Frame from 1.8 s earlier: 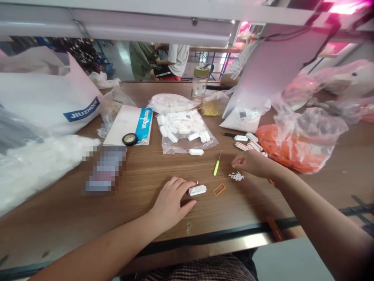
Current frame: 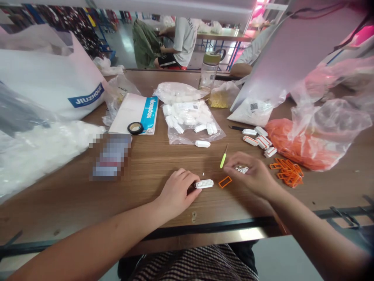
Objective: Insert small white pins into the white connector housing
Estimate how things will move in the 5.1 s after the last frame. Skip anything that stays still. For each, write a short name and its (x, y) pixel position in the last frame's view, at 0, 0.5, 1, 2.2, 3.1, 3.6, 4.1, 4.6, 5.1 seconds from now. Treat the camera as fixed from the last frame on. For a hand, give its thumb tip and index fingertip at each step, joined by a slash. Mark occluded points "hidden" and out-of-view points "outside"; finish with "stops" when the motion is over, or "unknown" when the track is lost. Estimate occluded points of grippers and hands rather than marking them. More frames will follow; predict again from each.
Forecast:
right hand: (227, 169)/(227, 172) (204, 182)/(205, 186) (205, 184)/(203, 187) (207, 187)/(203, 188) (205, 174)/(205, 178) (207, 169)/(206, 173) (207, 171)/(209, 176) (205, 184)/(205, 186) (204, 184)/(204, 190)

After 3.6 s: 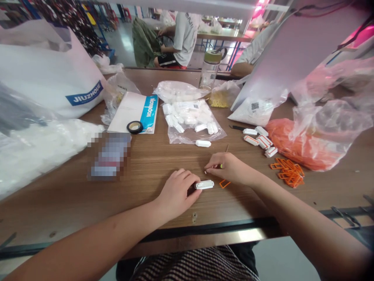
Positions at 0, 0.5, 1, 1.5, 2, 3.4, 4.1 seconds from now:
right hand: (208, 169)/(206, 173) (208, 171)/(210, 176) (206, 184)/(207, 186) (205, 185)/(205, 190) (205, 190)/(202, 190) (254, 168)/(250, 168) (251, 165)/(257, 171)

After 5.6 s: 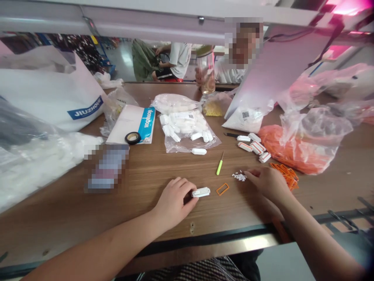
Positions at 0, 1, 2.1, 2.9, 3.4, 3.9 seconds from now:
right hand: (246, 172)/(250, 180) (203, 188)/(202, 192) (204, 195)/(199, 195) (244, 169)/(245, 175) stops

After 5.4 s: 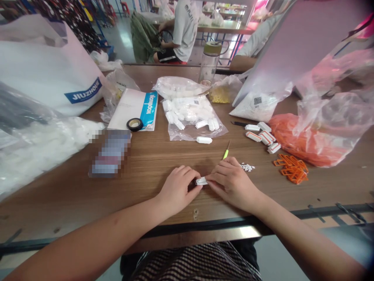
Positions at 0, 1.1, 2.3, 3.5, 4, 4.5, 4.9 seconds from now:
right hand: (209, 179)/(207, 182) (205, 179)/(211, 185) (208, 179)/(210, 185) (211, 183)/(213, 189) (206, 179)/(207, 184) (204, 182)/(212, 187) (204, 181)/(212, 185)

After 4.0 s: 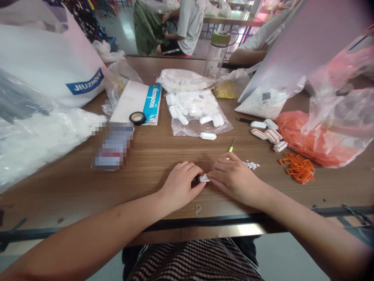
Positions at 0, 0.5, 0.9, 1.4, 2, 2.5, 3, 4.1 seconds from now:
right hand: (209, 176)/(211, 181) (207, 178)/(215, 183) (207, 178)/(215, 182) (208, 178)/(212, 181) (206, 178)/(213, 183) (208, 179)/(214, 183) (217, 174)/(218, 177) (214, 174)/(215, 179)

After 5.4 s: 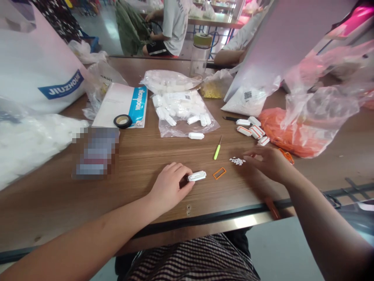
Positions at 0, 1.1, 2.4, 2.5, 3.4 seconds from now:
right hand: (244, 157)/(243, 158) (250, 162)/(251, 164) (204, 176)/(202, 179) (205, 176)/(203, 179) (246, 158)/(244, 159)

